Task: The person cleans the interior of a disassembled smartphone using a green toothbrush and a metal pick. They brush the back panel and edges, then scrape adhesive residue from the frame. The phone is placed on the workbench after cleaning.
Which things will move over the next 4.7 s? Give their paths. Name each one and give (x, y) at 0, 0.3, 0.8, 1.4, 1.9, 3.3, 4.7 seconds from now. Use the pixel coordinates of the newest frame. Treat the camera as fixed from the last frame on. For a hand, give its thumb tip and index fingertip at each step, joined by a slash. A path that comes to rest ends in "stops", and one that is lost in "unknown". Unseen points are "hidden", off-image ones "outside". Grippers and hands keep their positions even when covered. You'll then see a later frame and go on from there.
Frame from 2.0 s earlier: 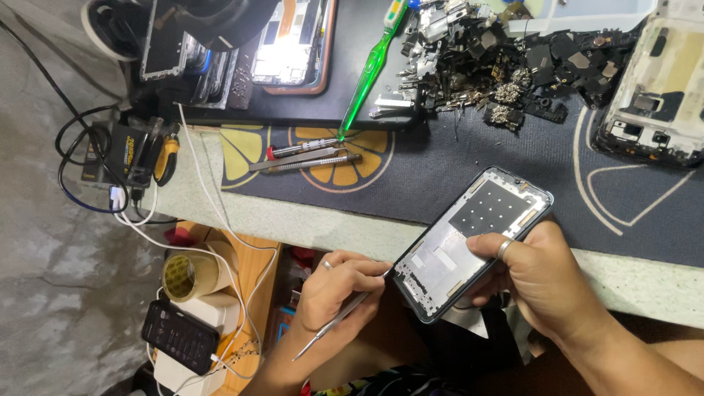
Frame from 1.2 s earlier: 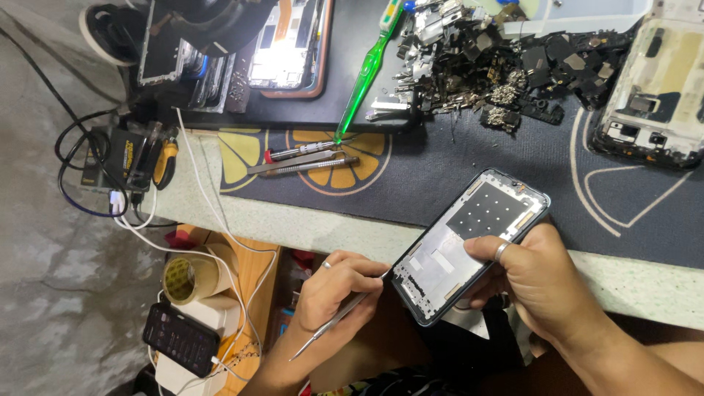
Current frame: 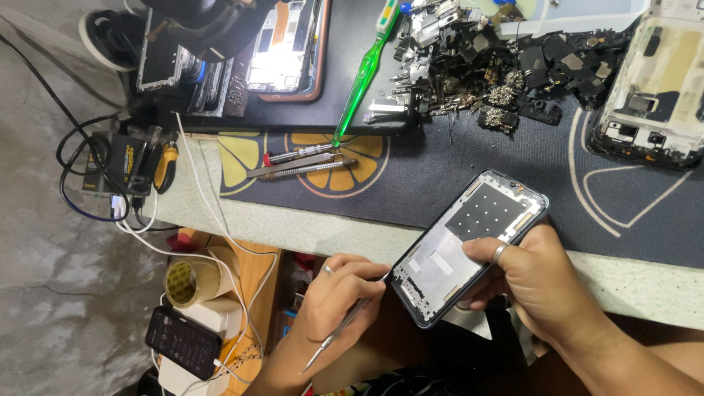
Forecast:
thin metal pick: (342, 324) (367, 292) (383, 273) (420, 231) (330, 312) (334, 313) (380, 315)
left hand: (376, 297)/(376, 287) (402, 269)/(402, 259) (419, 248)/(417, 238) (457, 210)/(456, 198) (375, 287)/(370, 282) (376, 291)/(376, 284) (409, 275)/(412, 261)

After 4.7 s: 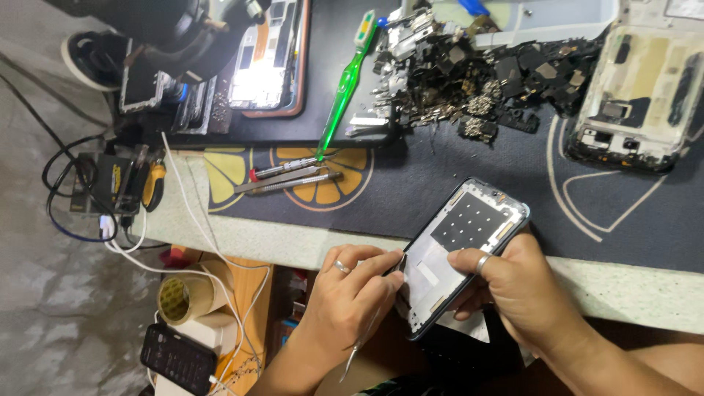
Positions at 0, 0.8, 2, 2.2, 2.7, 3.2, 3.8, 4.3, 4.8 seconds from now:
thin metal pick: (365, 330) (382, 318) (385, 297) (385, 278) (394, 261) (410, 239) (343, 327) (394, 251) (420, 219)
left hand: (394, 288)/(396, 275) (416, 268)/(420, 249) (416, 251)/(418, 240) (418, 245)/(416, 235) (435, 228)/(433, 217) (442, 217)/(440, 205) (378, 294)/(372, 282) (432, 229)/(428, 217) (460, 200)/(456, 190)
right hand: (455, 254)/(448, 254) (454, 254)/(446, 248) (453, 254)/(446, 246) (451, 251)/(444, 249) (452, 250)/(449, 237) (452, 252)/(449, 222) (455, 251)/(449, 245) (455, 251)/(451, 231) (455, 253)/(449, 233)

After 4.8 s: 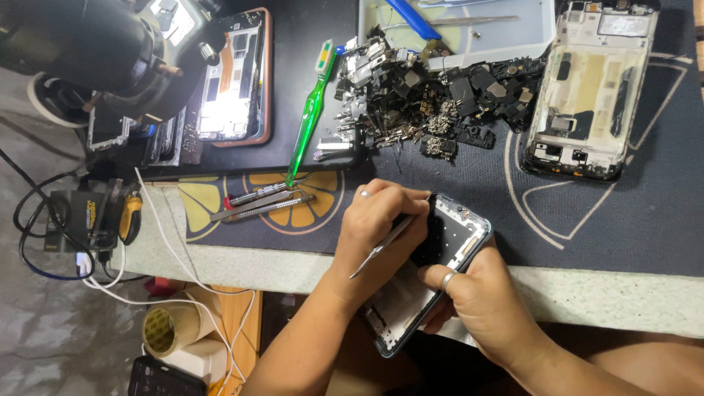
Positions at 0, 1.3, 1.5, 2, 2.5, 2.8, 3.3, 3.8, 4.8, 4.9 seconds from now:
disassembled smartphone frame with black patch: (427, 275) (439, 283) (439, 283) (435, 283) (413, 279) (419, 258) (421, 257) (422, 253) (455, 311) (457, 311)
thin metal pick: (385, 242) (362, 271) (364, 266) (273, 286) (345, 185) (390, 121) (468, 9) stops
green toothbrush: (310, 113) (310, 113) (310, 113) (310, 113) (310, 113) (310, 113) (310, 113) (289, 135) (340, 255) (340, 254)
left hand: (423, 220)/(416, 212) (396, 232)/(390, 231) (395, 224)/(386, 223) (280, 266)/(275, 261) (340, 116)/(336, 114) outside/(420, 3) (298, 127)/(294, 130) (278, 179)/(266, 154) (322, 272)/(328, 249) (323, 273)/(328, 249)
right hand: (424, 271)/(418, 251) (435, 263)/(452, 208) (434, 264)/(452, 211) (437, 261)/(451, 204) (435, 255)/(446, 217) (436, 246)/(450, 188) (444, 224)/(451, 193) (458, 205)/(449, 197) (437, 230)/(434, 227) (437, 230)/(435, 229)

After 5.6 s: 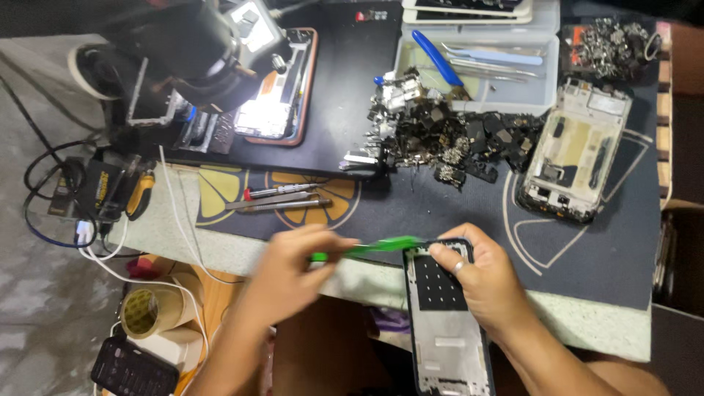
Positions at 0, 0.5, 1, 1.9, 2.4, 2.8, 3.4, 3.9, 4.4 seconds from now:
disassembled smartphone frame with black patch: (448, 321) (448, 326) (449, 327) (448, 319) (432, 302) (408, 262) (417, 260) (421, 262) (423, 265)
green toothbrush: (363, 250) (383, 254) (416, 250) (387, 249) (347, 232) (411, 246) (420, 249) (327, 229) (341, 232)
left hand: (342, 259)/(351, 248) (361, 263)/(366, 254) (383, 264)/(398, 245) (366, 254)/(377, 239) (333, 244)/(337, 221) (378, 257)/(388, 238) (393, 248)/(394, 239) (319, 231)/(313, 230) (334, 239)/(327, 239)
right hand: (436, 249)/(437, 249) (437, 252)/(438, 252) (438, 249)/(437, 248) (440, 240)/(442, 241) (458, 236)/(455, 236) (453, 249)/(445, 228) (448, 275)/(459, 226) (448, 272)/(452, 232) (446, 277)/(452, 236)

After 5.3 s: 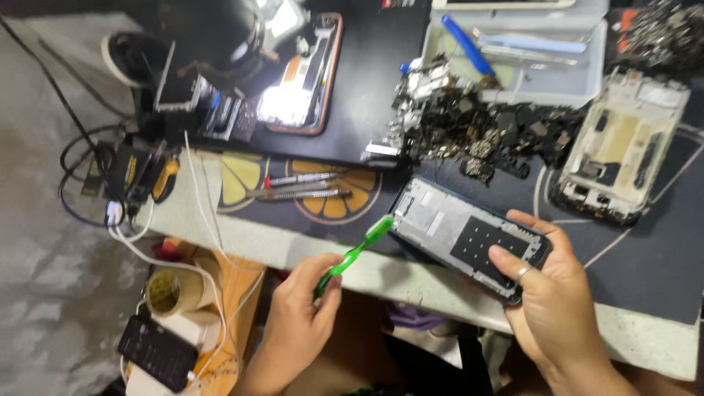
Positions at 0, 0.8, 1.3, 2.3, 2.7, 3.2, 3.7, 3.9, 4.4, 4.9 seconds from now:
green toothbrush: (353, 255) (347, 253) (332, 262) (418, 304) (435, 319) (349, 251) (441, 334) (423, 311) (439, 323) (447, 356)
left hand: (336, 282)/(334, 260) (327, 295)/(331, 268) (315, 294)/(318, 273) (385, 316)/(389, 308) (401, 325)/(405, 319) (339, 285)/(340, 273) (412, 335)/(415, 324) (401, 347)/(401, 329) (409, 350)/(411, 334) (411, 354)/(409, 346)
right hand: (498, 251)/(510, 216) (496, 255)/(513, 220) (498, 254)/(517, 220) (496, 255)/(517, 228) stops

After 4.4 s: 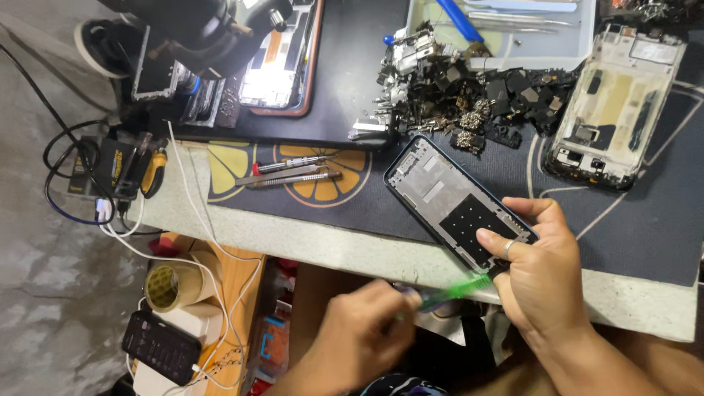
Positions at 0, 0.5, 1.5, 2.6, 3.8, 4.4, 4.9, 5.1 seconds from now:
disassembled smartphone frame with black patch: (460, 207) (461, 207) (469, 200) (461, 209) (454, 247) (442, 303) (229, 255) (158, 254)
green toothbrush: (435, 298) (444, 330) (365, 211) (418, 283) (324, 197) stops
left hand: (407, 327)/(407, 311) (408, 330)/(405, 323) (353, 233)/(349, 226) (392, 285)/(392, 275) (331, 237)/(318, 197) (403, 367)/(411, 289) (243, 309)/(201, 269) (183, 282)/(135, 262)
right hand: (486, 234)/(507, 205) (486, 230)/(506, 200) (494, 228)/(517, 198) (487, 232)/(507, 200) (500, 213)/(503, 214) (463, 261)/(470, 257) (470, 274)/(436, 271) (479, 264)/(459, 260)

